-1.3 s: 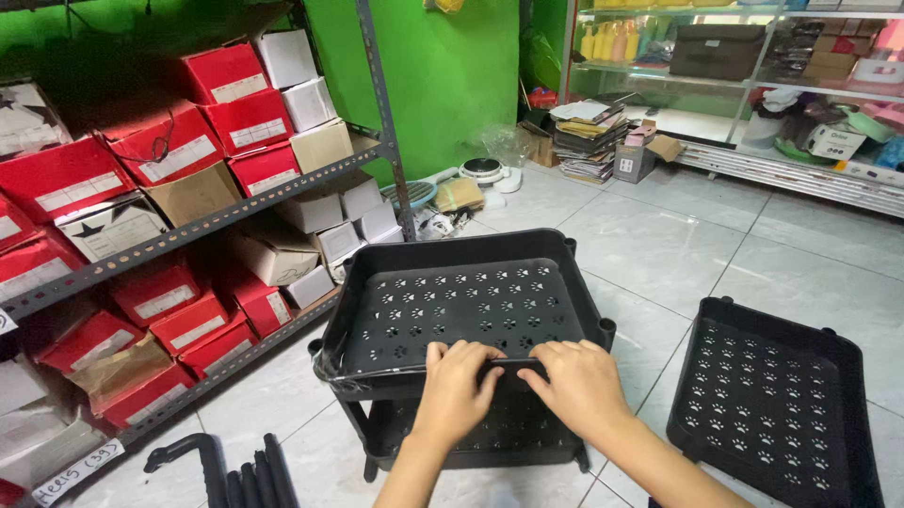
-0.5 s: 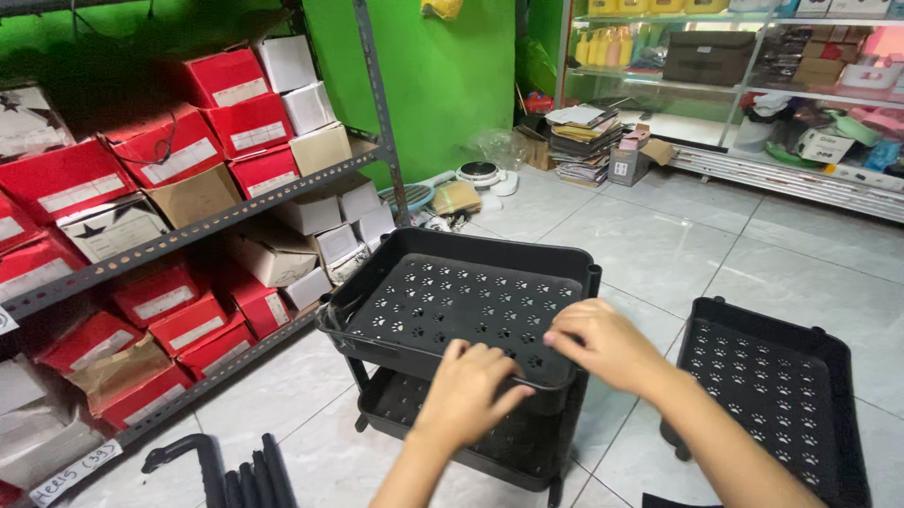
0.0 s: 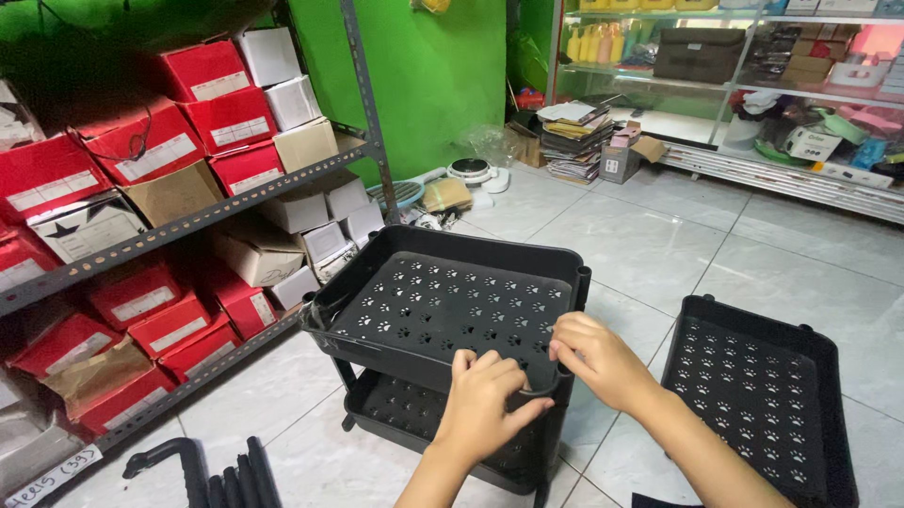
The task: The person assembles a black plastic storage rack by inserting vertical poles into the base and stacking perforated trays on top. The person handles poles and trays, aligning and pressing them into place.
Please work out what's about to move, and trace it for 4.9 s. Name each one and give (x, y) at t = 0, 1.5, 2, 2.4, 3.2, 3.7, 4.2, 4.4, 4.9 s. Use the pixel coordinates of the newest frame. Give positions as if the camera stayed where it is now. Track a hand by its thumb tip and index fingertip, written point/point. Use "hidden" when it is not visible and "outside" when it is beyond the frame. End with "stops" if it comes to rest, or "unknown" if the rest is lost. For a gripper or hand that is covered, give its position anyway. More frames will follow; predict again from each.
black plastic tiered rack: (449, 322) (474, 320) (477, 323) (477, 316) (470, 324) (475, 322) (462, 325) (461, 326) (469, 317)
left hand: (548, 408)/(518, 399) (483, 385)/(467, 408) (486, 387)/(478, 396) (517, 419)/(502, 390) (417, 418)/(425, 391) (439, 398)/(446, 376) (523, 393)/(516, 368) (525, 392)/(514, 370) (485, 395)/(477, 376)
right hand: (555, 344)/(563, 356) (478, 364)/(490, 370) (475, 356)/(485, 368) (534, 393)/(527, 365) (455, 394)/(475, 380) (459, 410)/(465, 374) (559, 391)/(549, 363) (557, 391)/(551, 369) (520, 414)/(516, 383)

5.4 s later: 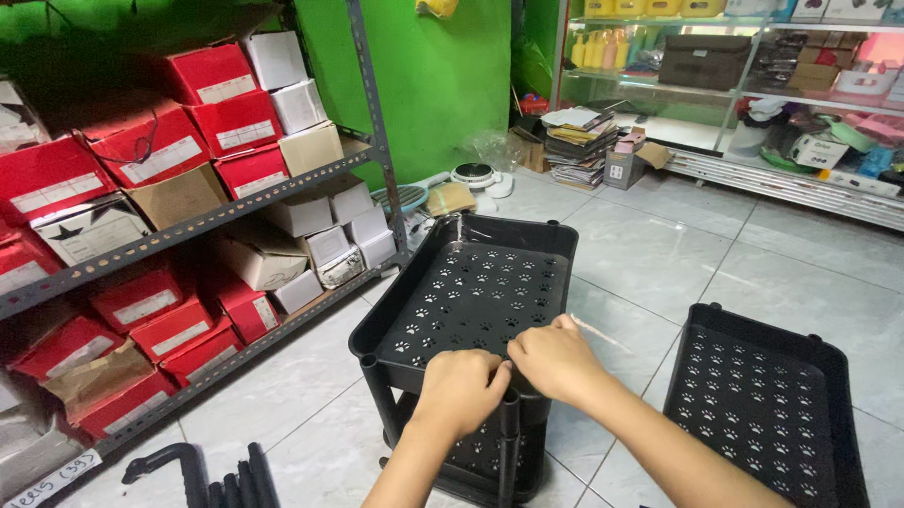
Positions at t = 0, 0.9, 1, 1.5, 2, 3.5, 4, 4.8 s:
black plastic pole: (263, 477) (263, 477) (263, 477) (263, 477) (263, 477) (285, 504) (265, 478) (350, 353)
left hand: (507, 365)/(494, 380) (511, 371)/(499, 382) (510, 371)/(500, 382) (514, 370)/(502, 377) (393, 409)/(389, 387) outside outside/(251, 489) (381, 445)/(334, 377)
right hand: (512, 355)/(525, 365) (509, 350)/(522, 378) (510, 349)/(519, 374) (510, 346)/(520, 368) (457, 362)/(456, 347) outside/(303, 500) outside/(285, 478) (354, 406)/(367, 366)

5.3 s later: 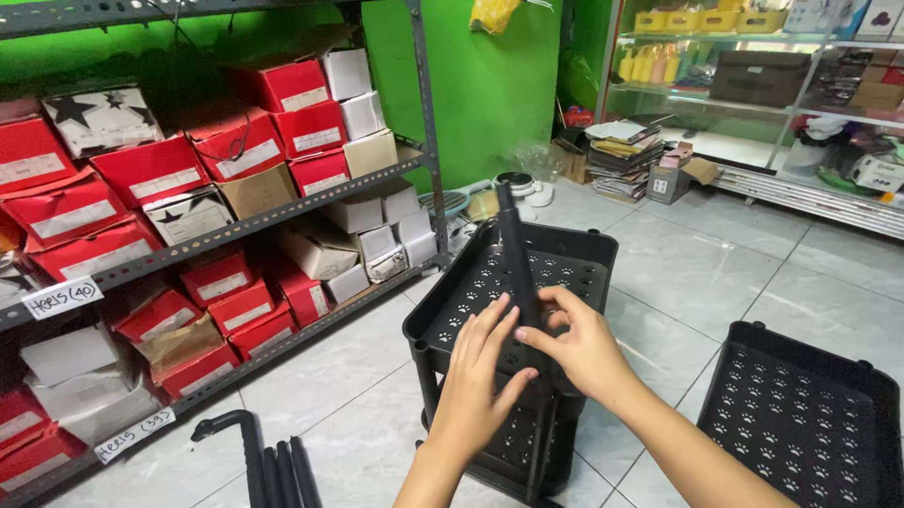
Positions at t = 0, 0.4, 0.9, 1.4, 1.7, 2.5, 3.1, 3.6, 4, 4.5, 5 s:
black plastic pole: (521, 282) (547, 288) (550, 305) (558, 312) stops
left hand: (534, 377)/(513, 310) (553, 407)/(532, 353) (558, 408)/(536, 377) (559, 408)/(535, 379) (558, 407)/(533, 375) (557, 416)/(535, 381) stops
right hand: (521, 336)/(535, 302) (539, 341)/(543, 311) (542, 362)/(547, 329) (555, 372)/(543, 336) (545, 369)/(551, 331) (582, 304)/(528, 302) (565, 300)/(526, 299) (539, 303)/(535, 302) (585, 287)/(555, 331) (567, 293)/(538, 320) (571, 302)/(541, 319)

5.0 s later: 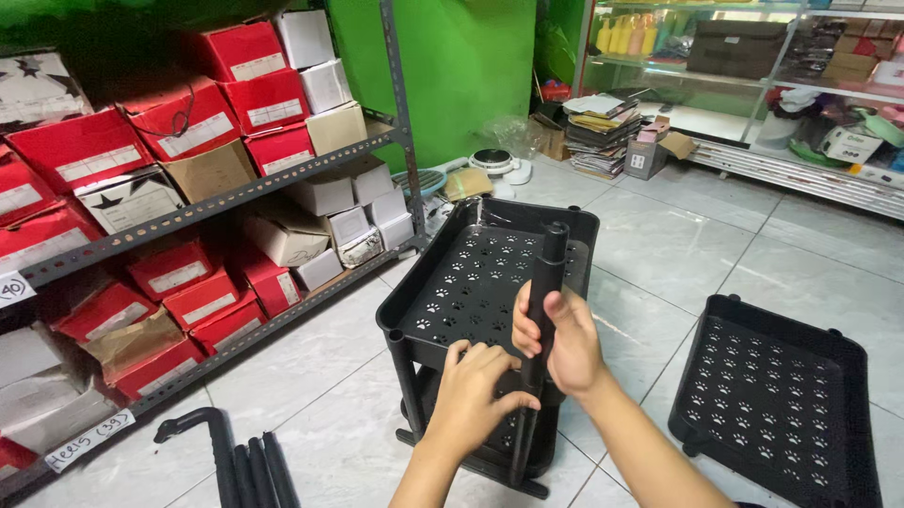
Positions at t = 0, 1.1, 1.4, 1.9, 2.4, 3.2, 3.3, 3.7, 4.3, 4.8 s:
black plastic pole: (545, 306) (542, 302) (550, 304) (545, 301) (545, 299) (560, 298) (570, 295) (596, 287) (592, 293) (592, 293)
left hand: (540, 407)/(514, 372) (543, 407)/(517, 372) (540, 407)/(519, 372) (544, 407)/(519, 370) (544, 409)/(515, 376) (553, 403)/(528, 368) (563, 400)/(537, 366) (589, 379)/(559, 353) (518, 395)/(509, 349) (329, 474)/(312, 441)
right hand: (561, 292)/(527, 310) (554, 287)/(538, 325) (528, 295)/(528, 311) (563, 303)/(551, 328) (543, 311)/(554, 337) (542, 310)/(555, 333) (551, 308)/(567, 328) (580, 285)/(583, 312) (532, 380)/(563, 351) (336, 464)/(341, 423)

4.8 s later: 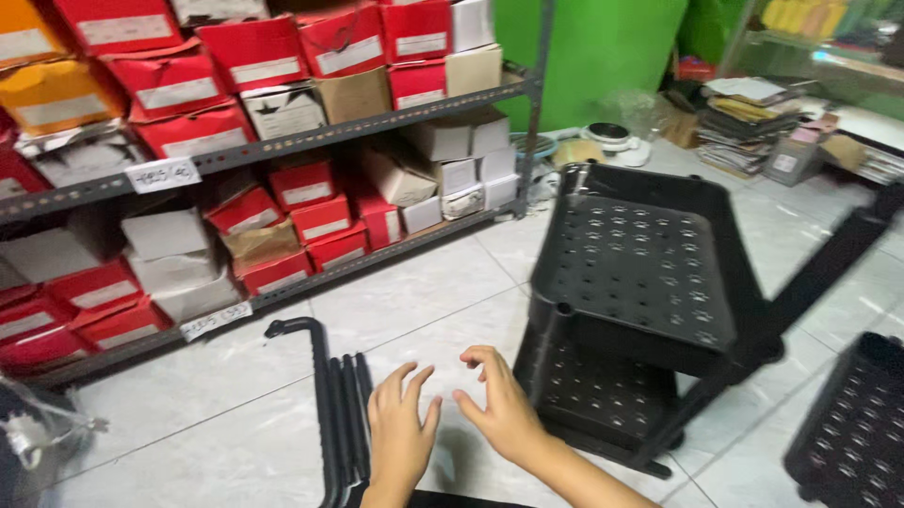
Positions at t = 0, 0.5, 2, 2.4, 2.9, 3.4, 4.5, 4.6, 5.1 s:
black plastic tiered rack: (638, 294) (638, 294) (638, 294) (638, 294) (643, 294) (664, 299) stops
black plastic pole: (366, 395) (366, 395) (429, 329) (529, 272) (620, 223) (639, 218) (652, 255) (654, 256) (645, 255)
left hand: (439, 401)/(429, 367) (358, 431)/(344, 398) (422, 356)/(416, 322) (517, 334)/(507, 291) (571, 340)/(557, 308) (599, 359)/(578, 323) (617, 367)/(591, 336) stops
right hand: (455, 393)/(464, 357) (375, 427)/(391, 399) (422, 341)/(435, 317) (518, 296)/(535, 267) (604, 254)/(618, 224) (621, 247)/(631, 218) (635, 293)/(606, 260) (639, 292)/(603, 267) (621, 294)/(611, 277)

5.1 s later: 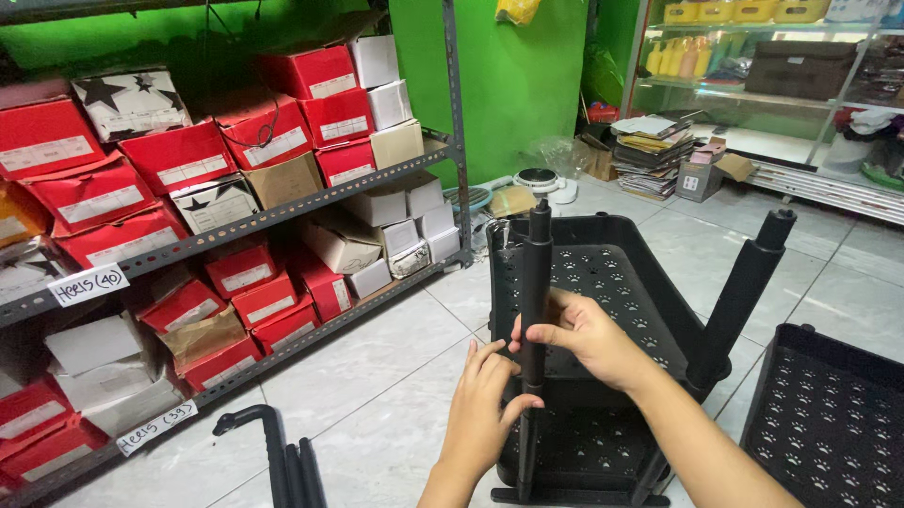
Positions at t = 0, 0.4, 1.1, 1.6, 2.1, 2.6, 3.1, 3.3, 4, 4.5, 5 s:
right hand: (528, 333)/(520, 318) (529, 339)/(515, 313) (521, 337)/(527, 322) (540, 335)/(509, 318) (526, 337)/(528, 313) (544, 335)/(518, 324) (534, 343)/(521, 325) (523, 337)/(522, 321) (536, 341)/(517, 334) (516, 341)/(522, 330) (550, 306)/(515, 285)

